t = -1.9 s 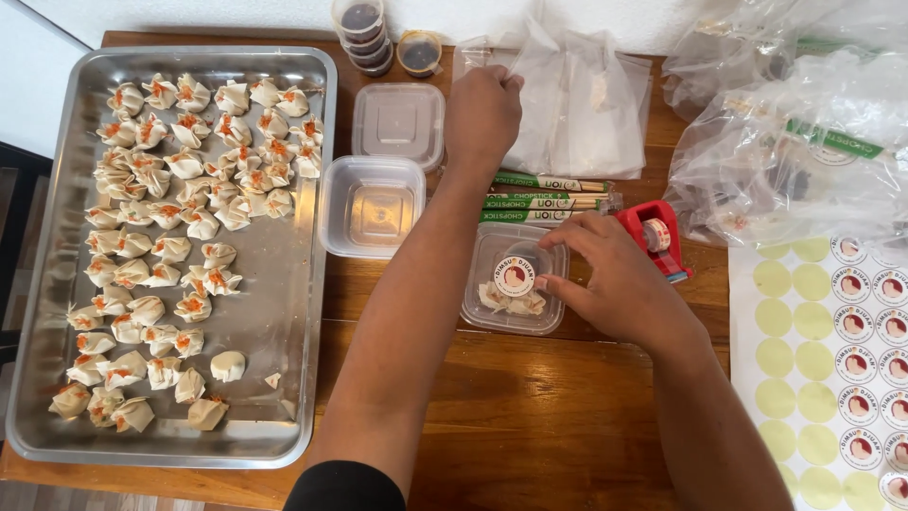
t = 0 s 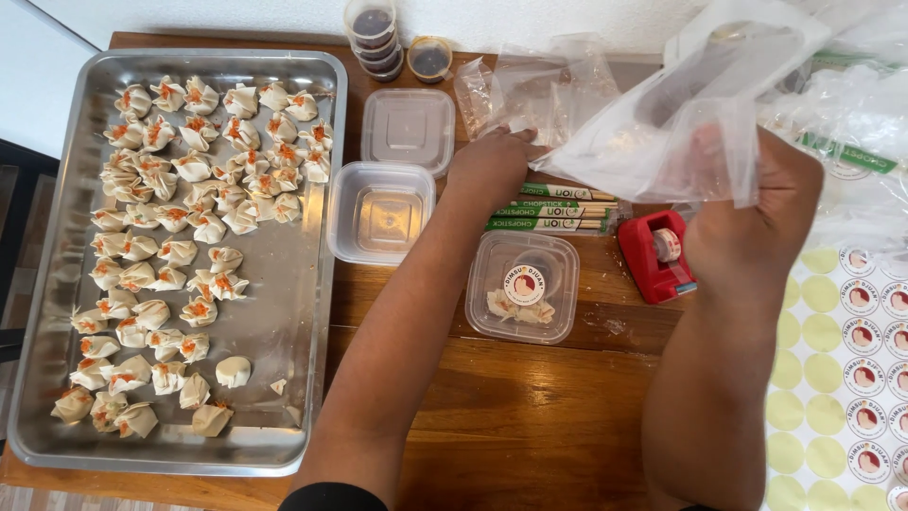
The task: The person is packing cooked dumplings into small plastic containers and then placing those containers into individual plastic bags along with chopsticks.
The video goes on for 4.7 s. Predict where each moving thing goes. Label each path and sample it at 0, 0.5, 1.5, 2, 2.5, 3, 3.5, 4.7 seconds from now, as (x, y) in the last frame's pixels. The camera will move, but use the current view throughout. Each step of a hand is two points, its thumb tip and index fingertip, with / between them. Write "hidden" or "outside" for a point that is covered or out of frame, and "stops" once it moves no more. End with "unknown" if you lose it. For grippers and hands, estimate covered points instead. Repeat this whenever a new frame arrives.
clear plastic carrier bag: (681, 121) (731, 163) (477, 226) (519, 145) (541, 195) (539, 174) (530, 211) (534, 140)
left hand: (504, 167)/(551, 151) (499, 170)/(550, 129) (453, 172)/(454, 198) (431, 173)/(376, 71) (464, 191)/(470, 151) (423, 162)/(427, 138) (482, 165)/(461, 147) (450, 154)/(404, 167)
right hand: (713, 153)/(695, 193) (854, 174)/(837, 180) (534, 288)/(490, 241) (664, 172)/(661, 187) (629, 227)/(628, 233) (705, 193)/(637, 147) (520, 239)/(567, 145) (622, 154)/(670, 90)

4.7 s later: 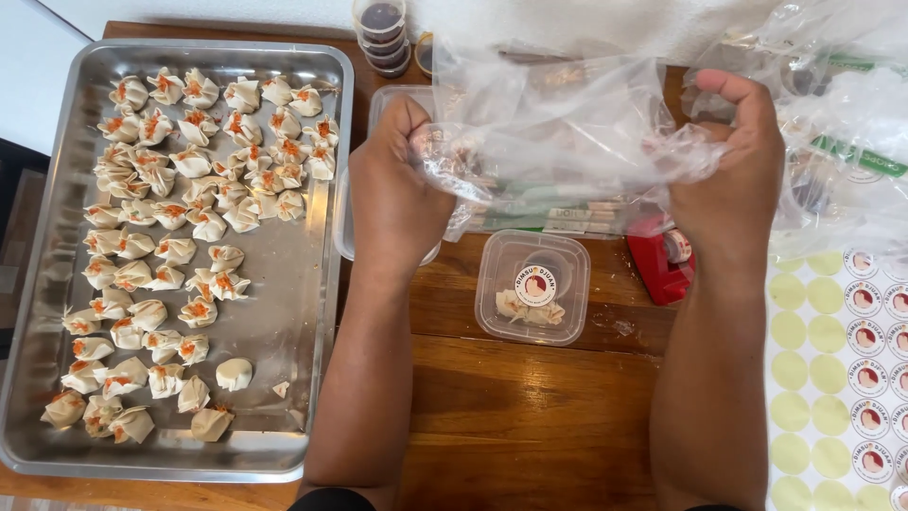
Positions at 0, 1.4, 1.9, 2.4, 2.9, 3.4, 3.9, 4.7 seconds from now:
clear plastic carrier bag: (553, 135) (562, 151) (574, 146) (607, 145) (681, 191) (645, 200) (595, 191) (569, 191)
left hand: (469, 148)/(423, 161) (403, 174)/(406, 161) (411, 162)/(419, 159) (446, 170)/(450, 125) (510, 240)/(603, 276) (488, 214)/(554, 210) (444, 202)/(489, 122) (426, 213)/(480, 126)
right hand: (639, 151)/(690, 87) (677, 147)/(701, 115) (665, 151)/(683, 132) (738, 135)/(730, 109) (784, 138)/(828, 151) (727, 164)/(750, 151) (692, 165)/(703, 139) (669, 164)/(662, 151)

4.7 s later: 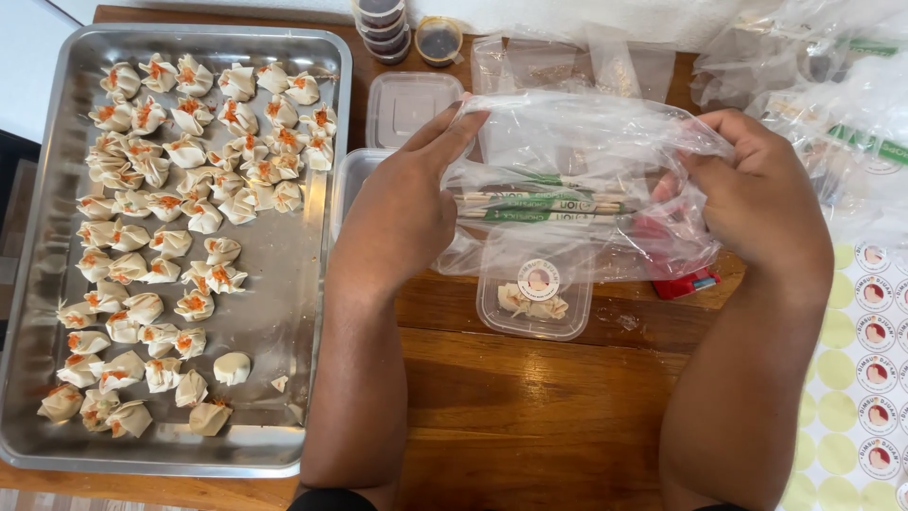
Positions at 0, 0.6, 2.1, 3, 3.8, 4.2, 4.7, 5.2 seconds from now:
clear plastic carrier bag: (575, 182) (574, 176) (555, 188) stops
right hand: (680, 154)/(672, 140) (650, 159)/(668, 141) (610, 176)/(659, 131) (603, 179)/(652, 130) stops

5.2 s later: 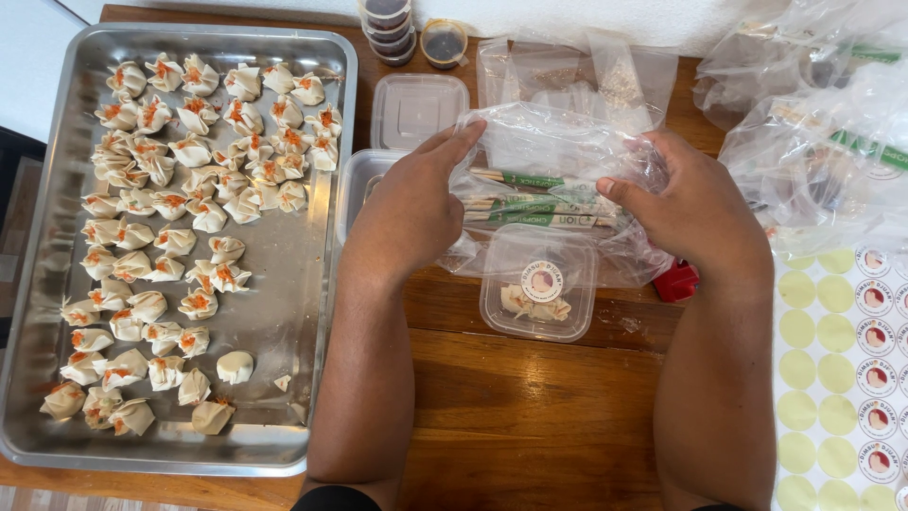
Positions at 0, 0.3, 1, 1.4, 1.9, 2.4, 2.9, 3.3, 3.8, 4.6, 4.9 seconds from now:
right hand: (605, 181)/(649, 133) (604, 181)/(646, 134) (602, 182)/(643, 137) (603, 182)/(633, 142) (603, 183)/(646, 132) (601, 182)/(648, 133) (602, 183)/(643, 133) (603, 182)/(641, 134) (602, 182)/(641, 132) (602, 182)/(635, 131) (602, 182)/(635, 129)

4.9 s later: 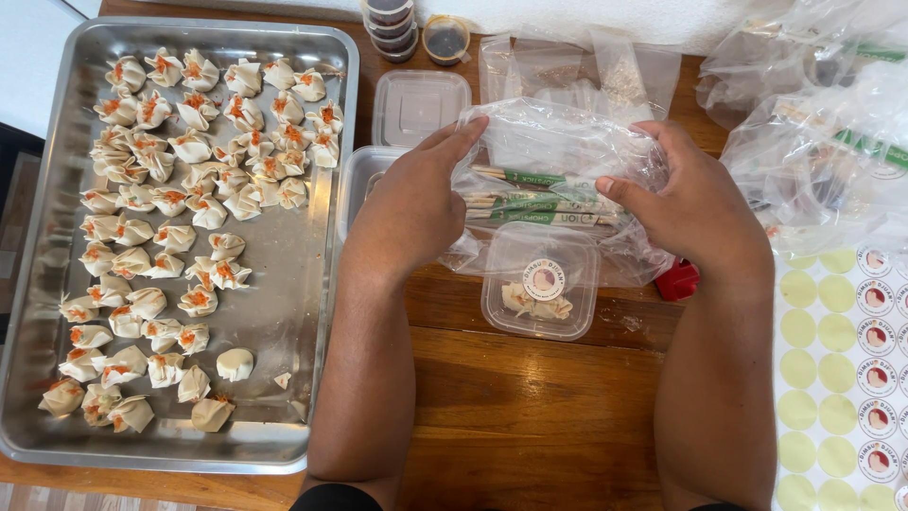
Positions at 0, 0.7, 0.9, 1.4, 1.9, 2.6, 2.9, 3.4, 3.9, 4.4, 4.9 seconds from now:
clear plastic carrier bag: (553, 187) (559, 154) (566, 123) (552, 76) (549, 128) (636, 237) (593, 294) (564, 292) (551, 280) (544, 281) (541, 271)
lidded dumpling container with round sticker: (541, 281) (541, 281) (541, 281) (538, 275) (539, 279) (613, 341) (595, 308) (546, 276) stops
left hand: (434, 198)/(481, 119) (437, 172)/(466, 67) (434, 150)/(445, 44) (408, 126)/(387, 18) (423, 158)/(429, 43) (504, 259)/(568, 177) (506, 279)/(554, 204) (468, 286)/(491, 215) (459, 283)/(477, 207) (469, 290)/(485, 210) (558, 340)/(586, 291)
right hand: (606, 180)/(638, 128) (614, 244)/(610, 190) (548, 313)/(538, 233) (510, 344)/(493, 217) (513, 345)/(501, 238) (575, 428)/(557, 264) (559, 392)/(546, 247) (517, 352)/(503, 229) (523, 354)/(515, 219) (527, 318)/(524, 218) (599, 288)/(661, 189)

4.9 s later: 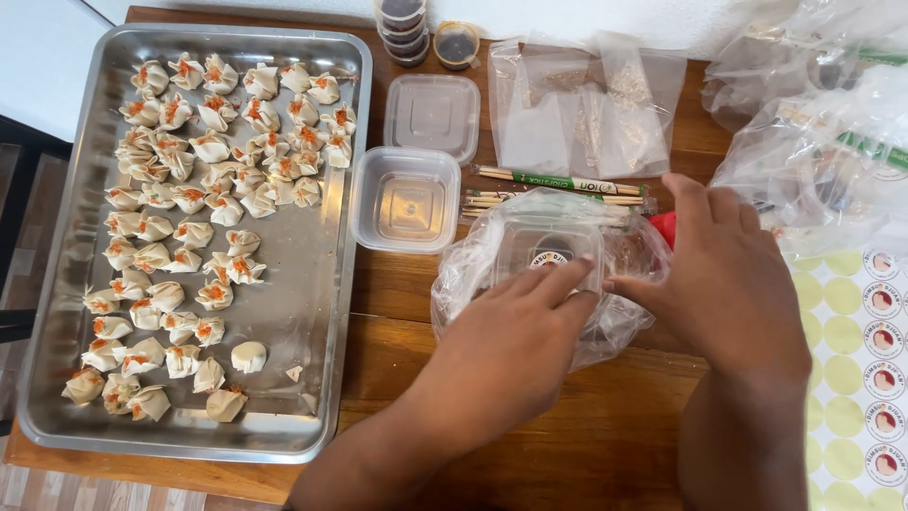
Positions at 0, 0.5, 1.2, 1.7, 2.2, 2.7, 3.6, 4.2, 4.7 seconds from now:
clear plastic carrier bag: (546, 270) (582, 276) (621, 290) (600, 280) (607, 277) (584, 269) (584, 240) (558, 221) (569, 226)
left hand: (562, 335)/(590, 289) (538, 301)/(577, 267) (504, 321)/(473, 191) (461, 249)/(492, 144) (496, 266)/(458, 140) (492, 278)/(489, 189) (459, 156)/(467, 164) (497, 197)/(488, 148) (529, 207)/(512, 134)
right hand: (603, 287)/(664, 190) (705, 276)/(681, 235) (605, 347)/(616, 307) (519, 314)/(520, 239) (518, 301)/(520, 243) (560, 329)/(594, 265) (683, 338)/(751, 150) (628, 209)/(612, 197) (641, 193)/(624, 193)

